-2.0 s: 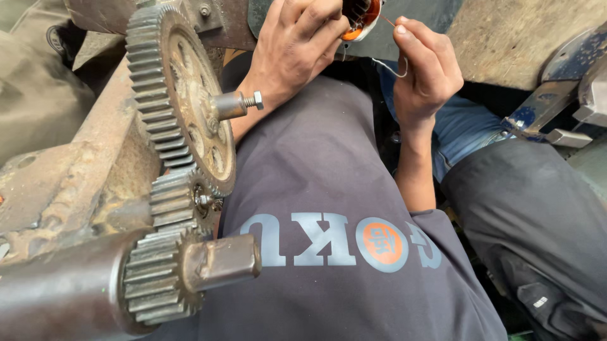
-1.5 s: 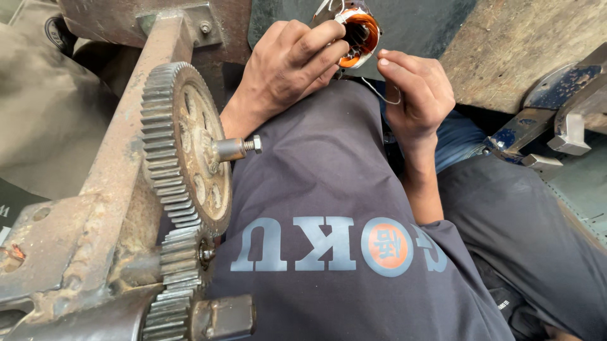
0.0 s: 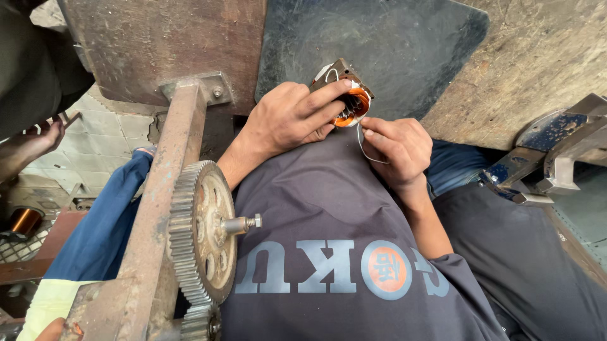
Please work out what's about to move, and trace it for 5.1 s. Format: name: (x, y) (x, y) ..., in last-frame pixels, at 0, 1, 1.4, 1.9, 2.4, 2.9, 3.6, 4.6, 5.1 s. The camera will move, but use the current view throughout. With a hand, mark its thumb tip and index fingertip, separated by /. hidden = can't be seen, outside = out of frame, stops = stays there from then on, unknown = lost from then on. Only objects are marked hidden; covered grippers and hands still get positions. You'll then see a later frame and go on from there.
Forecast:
motor stator with copper windings: (345, 97) (349, 120) (344, 97) (355, 78) (351, 82) (349, 72) (354, 71) (367, 102) hidden
white lacing string with wire needle: (364, 152) (375, 168) hidden hidden hidden (372, 104) (369, 103) hidden hidden
left hand: (332, 119)/(339, 104) (328, 134)/(339, 129) (334, 131)/(338, 118) (332, 99)/(346, 83) (332, 111)/(344, 96) (330, 95)/(340, 67) (333, 97)/(341, 74) (354, 104)/(364, 95) unknown
right hand: (360, 128)/(372, 135) (373, 139)/(373, 140) (372, 181)/(355, 135) (366, 121)/(358, 110) (367, 112)/(358, 98) (367, 93)/(366, 77) (365, 98)/(362, 83) (390, 118)/(392, 115) (355, 141)/(367, 143)

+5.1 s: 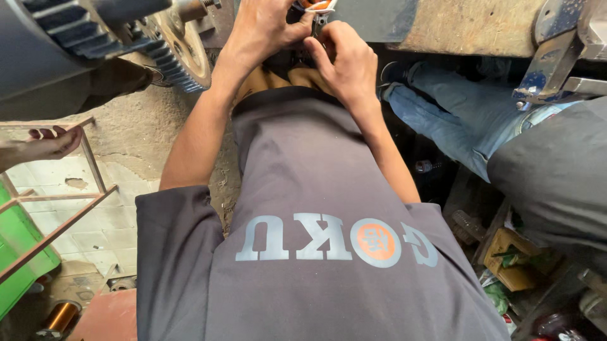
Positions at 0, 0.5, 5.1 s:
white lacing string with wire needle: hidden (326, 38) (323, 10)
right hand: (313, 38)/(326, 40) (337, 76)/(347, 81) (325, 17)/(329, 18)

